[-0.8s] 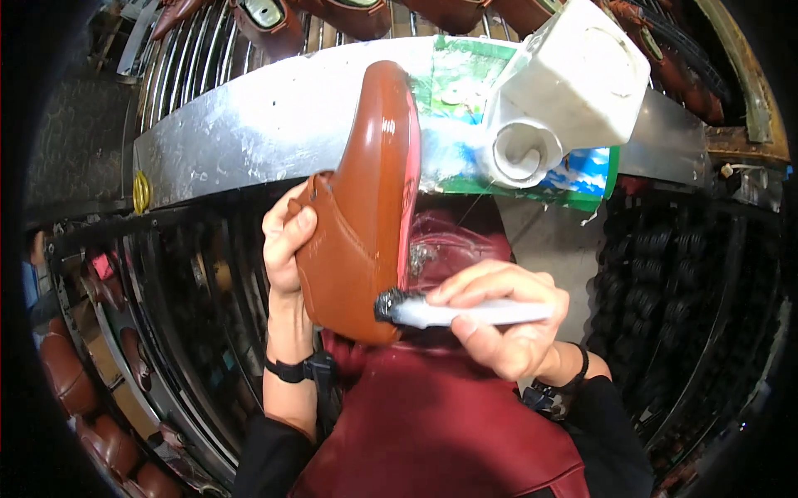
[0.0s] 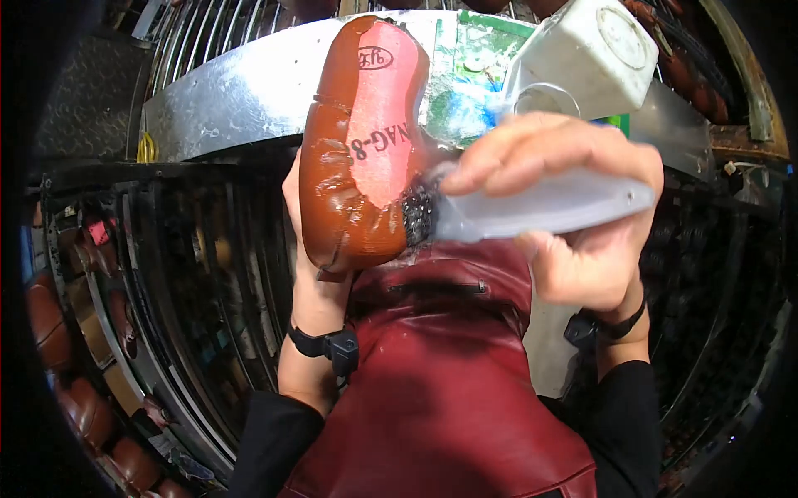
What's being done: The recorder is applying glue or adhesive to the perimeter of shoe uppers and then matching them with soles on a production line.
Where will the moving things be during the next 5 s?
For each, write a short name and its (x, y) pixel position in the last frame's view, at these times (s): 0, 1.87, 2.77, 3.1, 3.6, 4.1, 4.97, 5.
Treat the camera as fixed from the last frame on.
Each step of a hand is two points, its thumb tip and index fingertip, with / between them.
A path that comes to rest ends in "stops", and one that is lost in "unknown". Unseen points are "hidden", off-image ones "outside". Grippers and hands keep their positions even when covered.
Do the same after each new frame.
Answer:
brown leather shoe upper on last: (362, 147) outside stops
brown leather shoe upper on last: hidden (64, 287) (355, 160) (354, 168) (367, 170) (382, 150) (334, 100) (343, 112)
white-handled glue brush: (524, 207) (580, 134) (437, 130) (432, 67) (481, 283) (524, 232) (567, 124) (563, 126)
right hand: (519, 238)/(496, 182) (588, 133)/(578, 126) (442, 119)/(438, 114) (428, 61)/(424, 67) (478, 294)/(470, 270) (513, 271)/(519, 219) (570, 115)/(564, 118) (563, 118)/(559, 120)

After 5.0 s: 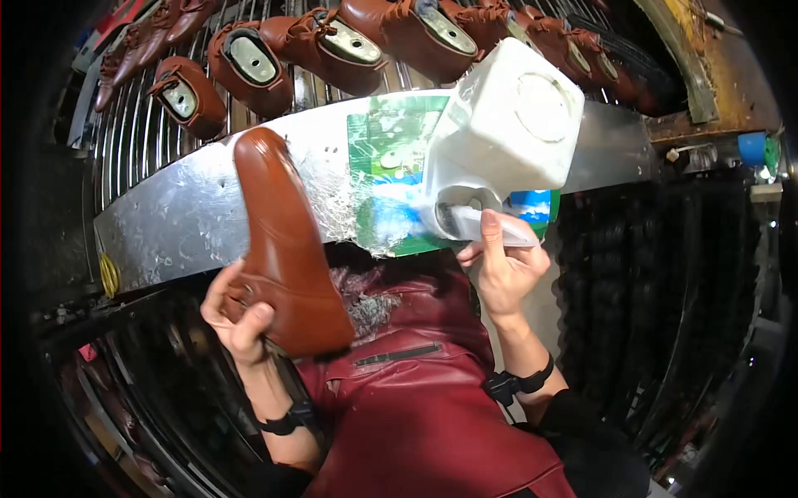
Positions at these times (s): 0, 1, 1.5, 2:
brown leather shoe upper on last: (284, 251) (336, 307) (309, 297) (323, 280)
white-handled glue brush: (489, 225) (441, 407) (459, 390) (427, 197)
left hand: (261, 308)/(236, 257) (284, 312)/(295, 275) (244, 281)/(276, 257) (260, 274)/(284, 240)
right hand: (488, 218)/(485, 218) (429, 410)/(432, 403) (453, 407)/(450, 381) (430, 195)/(409, 171)

